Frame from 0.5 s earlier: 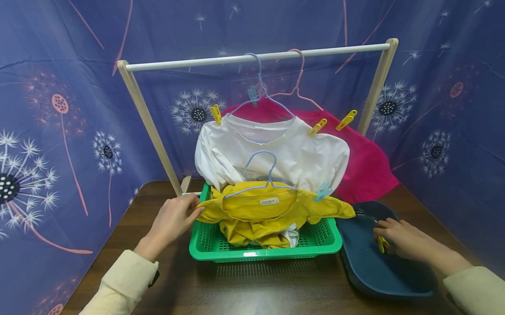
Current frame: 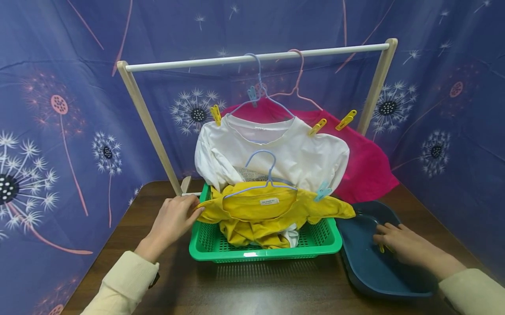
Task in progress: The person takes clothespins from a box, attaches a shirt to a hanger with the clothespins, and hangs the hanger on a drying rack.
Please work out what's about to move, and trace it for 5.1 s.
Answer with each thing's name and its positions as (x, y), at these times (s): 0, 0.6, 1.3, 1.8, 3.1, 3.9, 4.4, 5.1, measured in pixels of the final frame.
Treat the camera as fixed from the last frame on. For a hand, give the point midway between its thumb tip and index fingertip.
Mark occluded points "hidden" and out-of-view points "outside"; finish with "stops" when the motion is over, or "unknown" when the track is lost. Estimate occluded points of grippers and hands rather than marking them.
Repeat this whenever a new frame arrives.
yellow clothespin: (383, 248) (383, 247) (380, 245) (377, 243) (358, 216) hidden hidden (228, 195)
yellow T-shirt: (264, 216) (264, 217) (265, 217) (265, 217) (264, 216) (262, 215) (257, 217) (256, 224)
right hand: (391, 252) (390, 250) (388, 249) (385, 251) (365, 218) (308, 221) (272, 212) (229, 195)

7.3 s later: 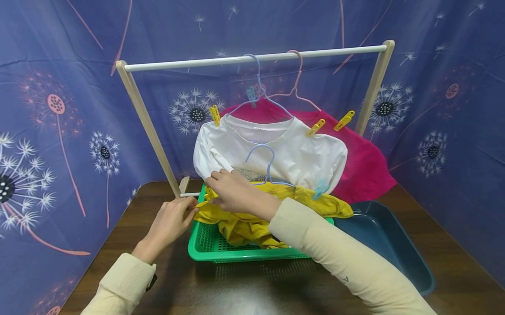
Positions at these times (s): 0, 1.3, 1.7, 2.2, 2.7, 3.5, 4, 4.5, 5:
yellow clothespin: (210, 193) (212, 196) (212, 196) (212, 196) (212, 196) (201, 186) (185, 160) (171, 127) (168, 110)
yellow T-shirt: (251, 223) (262, 215) (264, 215) (263, 216) (263, 216) (262, 210) (258, 193) (254, 174) (251, 165)
blue wire hanger: (267, 177) (268, 177) (268, 177) (268, 178) (268, 178) (259, 168) (246, 135) (232, 98) (224, 80)
light blue clothespin: (320, 189) (320, 189) (320, 189) (320, 189) (321, 191) (321, 181) (314, 151) (299, 116) (286, 95)
left hand: (200, 210) (201, 211) (201, 211) (201, 211) (202, 211) (192, 203) (178, 175) (164, 144) (159, 126)
right hand: (214, 197) (287, 197) (321, 195) (335, 195) (338, 204) (341, 196) (336, 167) (322, 132) (310, 111)

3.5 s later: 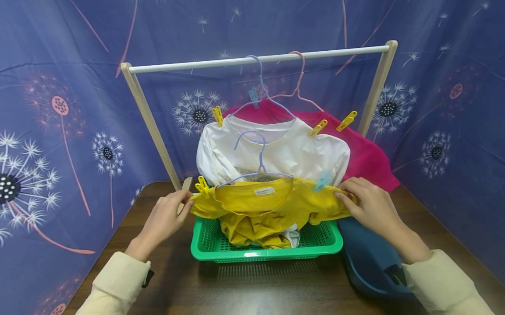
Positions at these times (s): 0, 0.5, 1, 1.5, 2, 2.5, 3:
yellow clothespin: (204, 186) (189, 160) (175, 128) (172, 111) (169, 108) (167, 120) (180, 123)
yellow T-shirt: (264, 210) (260, 193) (257, 175) (253, 165) (250, 163) (248, 170) (249, 173)
blue wire hanger: (261, 168) (249, 136) (234, 99) (226, 81) (224, 81) (216, 94) (219, 99)
light blue clothespin: (323, 181) (316, 152) (301, 116) (288, 96) (279, 94) (269, 108) (269, 113)
left hand: (195, 203) (181, 175) (167, 144) (162, 127) (158, 125) (156, 135) (164, 153)
right hand: (343, 196) (339, 168) (324, 132) (312, 112) (306, 109) (295, 121) (293, 128)

